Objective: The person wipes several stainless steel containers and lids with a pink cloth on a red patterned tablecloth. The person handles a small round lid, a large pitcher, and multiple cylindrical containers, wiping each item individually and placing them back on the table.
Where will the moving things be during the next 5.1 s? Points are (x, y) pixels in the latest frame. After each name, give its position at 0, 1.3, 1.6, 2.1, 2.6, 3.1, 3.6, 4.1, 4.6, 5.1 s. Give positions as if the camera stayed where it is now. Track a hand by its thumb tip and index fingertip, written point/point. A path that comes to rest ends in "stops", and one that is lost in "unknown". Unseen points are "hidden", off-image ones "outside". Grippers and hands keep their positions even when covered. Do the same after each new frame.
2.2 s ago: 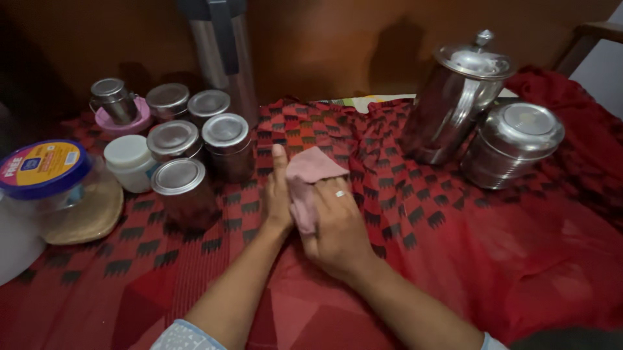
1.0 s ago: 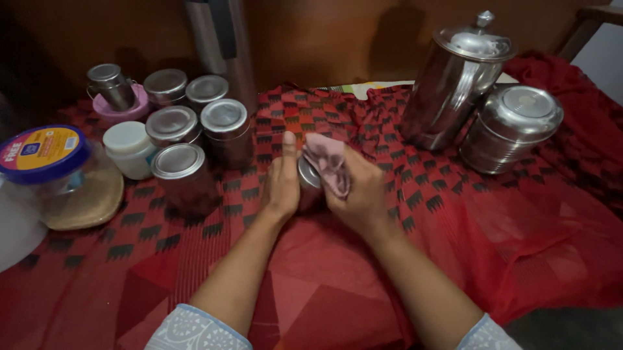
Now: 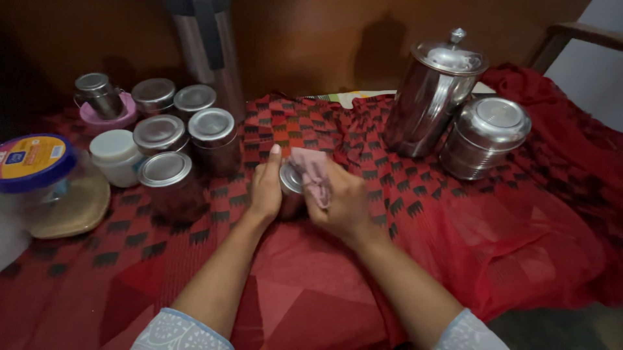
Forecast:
pink cloth: (312, 173) (312, 194) (289, 164) (291, 175) (321, 174) (317, 192) (304, 162) (300, 159) (311, 151) (317, 153)
small steel container: (291, 199) (272, 182) (273, 183) (275, 184) (277, 185) (350, 175) (325, 182) (317, 170) (333, 159) (330, 170)
small round steel lid: (291, 177) (268, 160) (269, 160) (271, 159) (273, 158) (351, 149) (322, 161) (311, 151) (332, 144) (322, 172)
left hand: (273, 149)/(289, 179) (227, 141)/(267, 154) (255, 144)/(289, 164) (262, 145)/(292, 167) (234, 140)/(268, 153) (310, 162)/(318, 147) (311, 168)/(301, 155) (308, 158)/(300, 147) (310, 163)/(306, 143) (313, 166)/(322, 144)
right hand: (305, 179)/(310, 166) (343, 160)/(322, 171) (275, 199)/(287, 182) (287, 193)/(299, 173) (303, 195)/(314, 168) (322, 178)/(352, 143) (309, 179)/(319, 151) (298, 173)/(302, 144) (309, 159)/(311, 137) (360, 129)/(307, 144)

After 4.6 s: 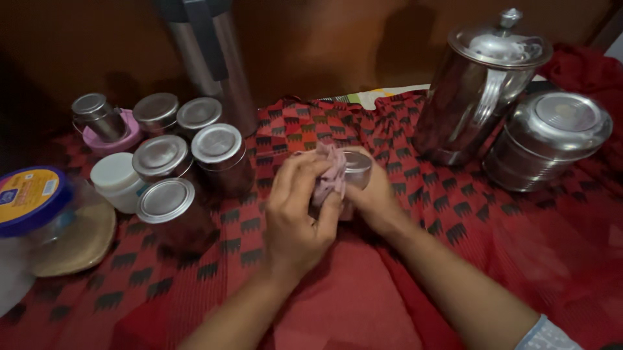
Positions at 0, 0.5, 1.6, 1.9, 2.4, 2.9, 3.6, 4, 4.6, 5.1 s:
pink cloth: (330, 175) (337, 175) (277, 199) (277, 199) (277, 199) (308, 193) (337, 196) (330, 185) stops
small steel container: (356, 178) (352, 189) (335, 213) (331, 210) (356, 162) stops
small round steel lid: (354, 161) (344, 192) (327, 195) (324, 188) (291, 179) (336, 202) (337, 186) (333, 185) (339, 200) (345, 201)
left hand: (330, 190)/(324, 166) (333, 192)/(343, 166) (353, 199)/(337, 171) (351, 186)/(327, 167) (268, 156)/(297, 161) (296, 169)/(298, 176) (339, 205)/(331, 191) (333, 187)/(323, 175) (336, 200)/(326, 184) (332, 207)/(327, 183)
right hand: (328, 182)/(330, 153) (388, 143)/(326, 159) (318, 219)/(321, 180) (321, 206)/(331, 177) (324, 174)/(370, 116) (318, 209)/(326, 185) (333, 208)/(329, 194) (325, 205)/(325, 187) (326, 206)/(323, 191) (328, 203)/(323, 185)

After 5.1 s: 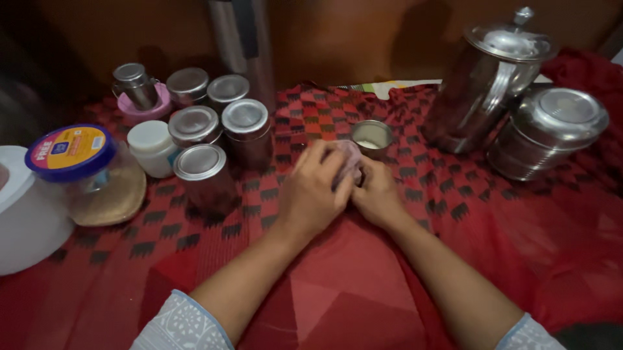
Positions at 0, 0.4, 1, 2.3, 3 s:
pink cloth: (348, 160) (348, 159) (309, 186) (328, 160) (344, 162)
small round steel lid: (358, 175) (360, 172) (318, 154) (336, 174) (359, 182)
left hand: (351, 174)/(348, 151) (351, 174)/(349, 154) (300, 146)/(321, 162) (322, 169)/(325, 147) (342, 178)/(341, 165)
right hand: (343, 176)/(339, 159) (341, 178)/(337, 158) (315, 194)/(312, 153) (334, 184)/(338, 171) (343, 187)/(344, 168)

